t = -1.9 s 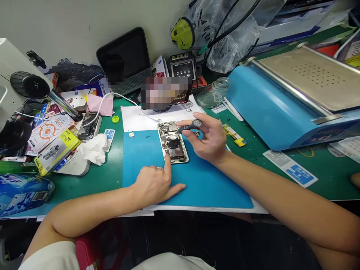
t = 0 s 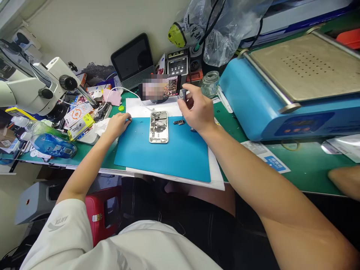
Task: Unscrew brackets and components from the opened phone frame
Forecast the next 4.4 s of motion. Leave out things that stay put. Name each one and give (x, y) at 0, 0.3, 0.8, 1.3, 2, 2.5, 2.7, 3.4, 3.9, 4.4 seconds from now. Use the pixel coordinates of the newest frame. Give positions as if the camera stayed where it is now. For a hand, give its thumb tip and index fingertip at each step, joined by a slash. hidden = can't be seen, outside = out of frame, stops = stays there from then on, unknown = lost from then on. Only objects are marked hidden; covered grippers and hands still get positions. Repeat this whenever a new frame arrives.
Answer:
dark gray precision screwdriver: (183, 96) (185, 94) (191, 91) (192, 89) (182, 96) (178, 100) (178, 100) (177, 101) stops
small black phone component: (179, 122) (179, 122) (179, 122) (181, 120) (164, 133) (165, 135) (165, 136) (164, 137) (165, 137) (161, 138)
left hand: (129, 122)/(131, 120) (130, 121)/(130, 119) (148, 119)/(149, 115) (179, 123)/(182, 119) (166, 136)/(169, 131) (164, 137)/(169, 132) (165, 138)/(169, 132) (166, 137)/(167, 135) stops
right hand: (179, 102)/(182, 87) (181, 99)/(185, 84) (185, 96)/(189, 81) (186, 93)/(192, 76) (178, 103)/(180, 87) (176, 106)/(174, 90) (176, 105)/(174, 91) (175, 106)/(173, 93) (175, 109)/(173, 92) (174, 110)/(173, 92)

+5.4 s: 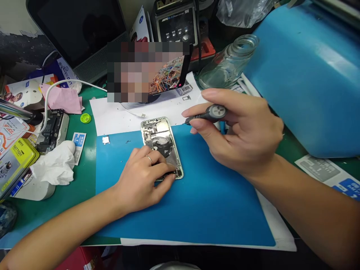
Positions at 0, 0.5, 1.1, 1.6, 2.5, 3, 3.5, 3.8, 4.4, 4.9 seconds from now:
dark gray precision screwdriver: (206, 116) (202, 118) (200, 120) (192, 125) (177, 129) (173, 129) stops
left hand: (175, 174)/(176, 171) (172, 171)/(176, 171) (172, 171)/(176, 172) (172, 171)/(174, 171) (172, 171)/(173, 171) (172, 171)/(172, 172) (168, 171)/(170, 171) (165, 169)/(170, 168) (166, 168)/(171, 170) (166, 170)/(171, 172)
right hand: (192, 123)/(207, 93) (190, 122)/(196, 96) (188, 123)/(186, 101) (183, 128)/(173, 124) (178, 139)/(176, 137) (177, 138)/(172, 138) (186, 123)/(177, 124) (227, 126)/(216, 121) (226, 153)/(215, 138) (218, 158)/(206, 153)

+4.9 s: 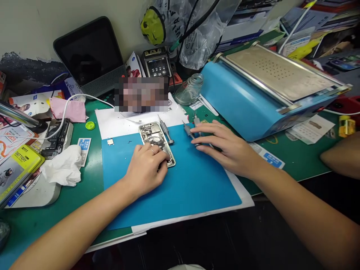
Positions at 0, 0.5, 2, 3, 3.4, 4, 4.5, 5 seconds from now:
silver precision screwdriver: (188, 129) (216, 148) (182, 158) (188, 150) (193, 145) (209, 150) (218, 152) (221, 159)
right hand: (199, 146)/(191, 144) (224, 147)/(218, 137) (175, 160)/(171, 156) (182, 150)/(177, 151) (186, 145)/(180, 145) (197, 150)/(190, 143) (204, 157)/(216, 140) (205, 162)/(211, 147)

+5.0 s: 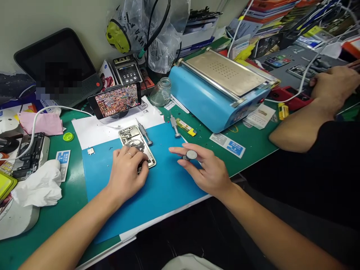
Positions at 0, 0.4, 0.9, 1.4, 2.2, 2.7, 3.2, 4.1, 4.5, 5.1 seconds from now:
silver precision screwdriver: (190, 156) (163, 123) (150, 131) stops
gray precision screwdriver with ringed grip: (174, 125) (174, 125) (174, 125) (174, 125) (193, 135) (191, 131) (191, 131) (187, 134) (187, 134) (182, 133)
right hand: (179, 161)/(180, 147) (169, 126)/(158, 129) (153, 132)/(145, 131) (186, 130)/(174, 128) (188, 139)/(194, 117) (178, 141)/(190, 115) (177, 137)/(200, 117) (175, 140)/(193, 122) (174, 142)/(194, 122) (173, 141)/(186, 121)

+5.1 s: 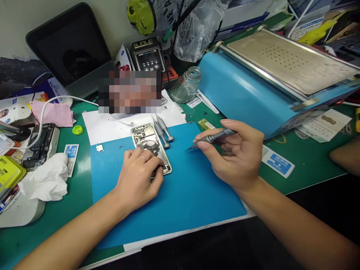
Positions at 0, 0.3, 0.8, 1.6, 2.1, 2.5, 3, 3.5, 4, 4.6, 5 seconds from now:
gray precision screwdriver with ringed grip: (213, 138) (210, 138) (217, 140) (186, 135) (185, 138) (185, 139) (185, 140) (185, 140) (185, 139) (195, 130) (193, 134)
left hand: (160, 166)/(163, 167) (161, 166)/(163, 167) (160, 166)/(162, 167) (168, 166)/(163, 158) (167, 167)/(165, 163) (166, 166)/(166, 163) (166, 166)/(167, 164) (166, 167)/(167, 164) (167, 166)/(166, 162) (163, 169)/(164, 169) (163, 168)/(164, 171)
right hand: (195, 146)/(225, 123) (194, 146)/(218, 122) (198, 147)/(233, 123) (176, 148)/(193, 111) (174, 151)/(191, 116) (173, 150)/(191, 116) (173, 152)/(192, 120) (175, 153)/(194, 121) (174, 152)/(193, 120) (177, 142)/(208, 109) (177, 147)/(204, 114)

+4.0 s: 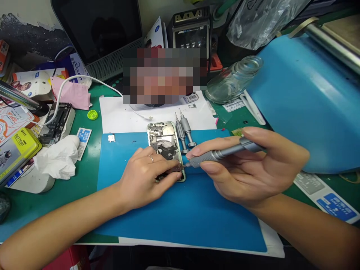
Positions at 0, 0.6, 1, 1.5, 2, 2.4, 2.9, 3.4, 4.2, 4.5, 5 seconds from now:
gray precision screwdriver with ringed grip: (222, 154) (239, 145) (234, 148) (221, 173) (216, 170) (212, 169) (210, 175) (205, 177) (201, 176) stops
left hand: (181, 173)/(180, 167) (175, 174)/(176, 174) (175, 173)/(174, 175) (176, 173)/(173, 178) stops
right hand: (197, 162)/(253, 135) (204, 150)/(286, 122) (201, 155)/(274, 128) (206, 175)/(197, 163) (200, 175)/(201, 160) (199, 174)/(208, 156) (202, 179)/(189, 166) (201, 178)/(211, 172) (201, 180)/(200, 172) (206, 180)/(191, 183) (205, 179)/(196, 175)

